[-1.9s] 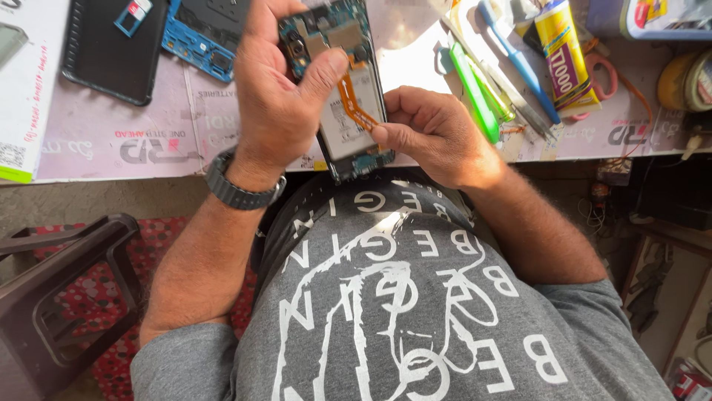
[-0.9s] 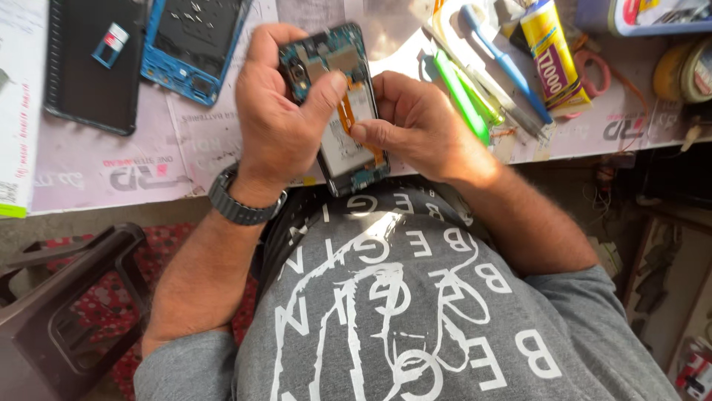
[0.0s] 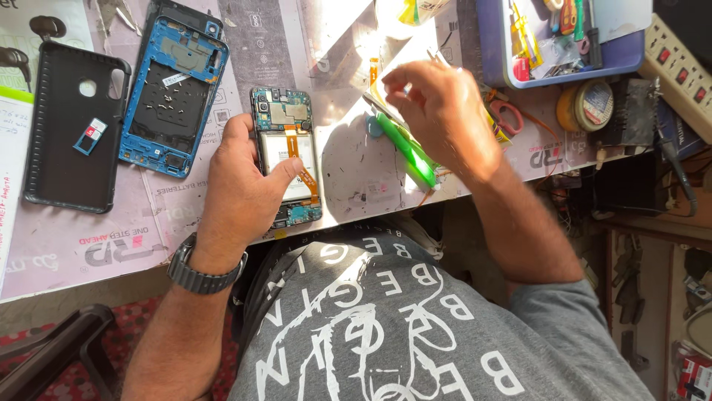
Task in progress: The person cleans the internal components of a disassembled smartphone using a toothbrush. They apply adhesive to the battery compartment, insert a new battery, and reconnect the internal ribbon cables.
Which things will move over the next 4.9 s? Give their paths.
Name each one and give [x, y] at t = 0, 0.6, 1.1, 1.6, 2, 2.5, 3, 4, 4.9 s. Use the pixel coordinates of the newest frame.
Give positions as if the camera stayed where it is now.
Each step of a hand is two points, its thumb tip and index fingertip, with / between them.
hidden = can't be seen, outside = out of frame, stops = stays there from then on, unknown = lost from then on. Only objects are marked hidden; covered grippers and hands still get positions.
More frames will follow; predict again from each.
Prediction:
opened smartphone with exposed battery: [286, 158] [283, 149] [271, 135] [258, 121] stops
small orange ribbon cable: [374, 76] [374, 76] [375, 42] [392, 48] outside outside outside [348, 157] [329, 177]
blue toothbrush: [431, 125] [431, 125] [431, 125] [431, 125] [421, 83] [456, 21] outside [409, 132] [385, 173]
left hand: [298, 161]/[269, 124] [289, 160]/[247, 130] [365, 97]/[331, 53] [389, 57]/[372, 40] outside/[381, 8] outside outside [352, 172]/[364, 186] [326, 191]/[313, 177]
right hand: [388, 101]/[389, 82] [380, 63]/[364, 54] [404, 24]/[415, 34] [411, 39]/[421, 24] [440, 98]/[448, 82] [474, 41]/[465, 23] outside [426, 170]/[411, 144] [398, 189]/[386, 168]

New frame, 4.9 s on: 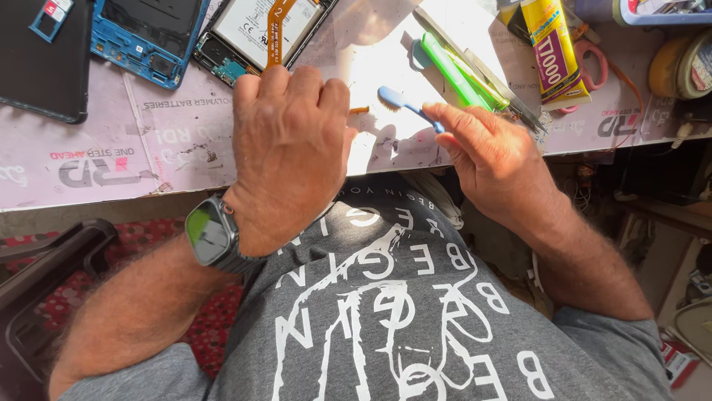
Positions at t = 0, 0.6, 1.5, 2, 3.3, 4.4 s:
small orange ribbon cable: [357, 110] [359, 86] hidden hidden hidden [360, 88]
blue toothbrush: [423, 115] [400, 86] [383, 86] [385, 77] [388, 72] [400, 106]
left hand: [351, 128]/[337, 107] [343, 113]/[348, 92] [348, 113]/[348, 85] stops
right hand: [440, 136]/[432, 107] [430, 129]/[415, 96] [424, 134]/[404, 99] [420, 137]/[401, 99] [420, 134]/[399, 94] [421, 142]/[401, 105]

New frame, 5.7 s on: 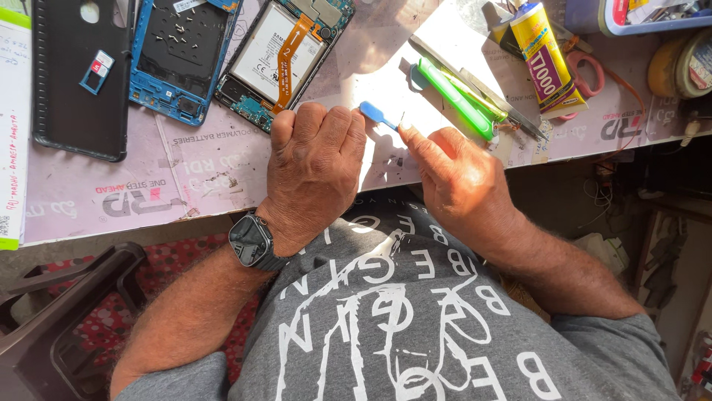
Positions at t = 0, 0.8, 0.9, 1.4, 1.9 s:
blue toothbrush: [393, 126] [392, 128] [398, 114] [427, 120] [393, 125]
left hand: [351, 134]/[355, 111] [349, 137]/[354, 113] [350, 138]/[353, 112] [354, 137]/[357, 127] [353, 137]/[355, 122]
right hand: [420, 149]/[404, 121] [421, 151]/[406, 124] [418, 153]/[400, 125] [443, 150]/[438, 122] [424, 153]/[405, 121]

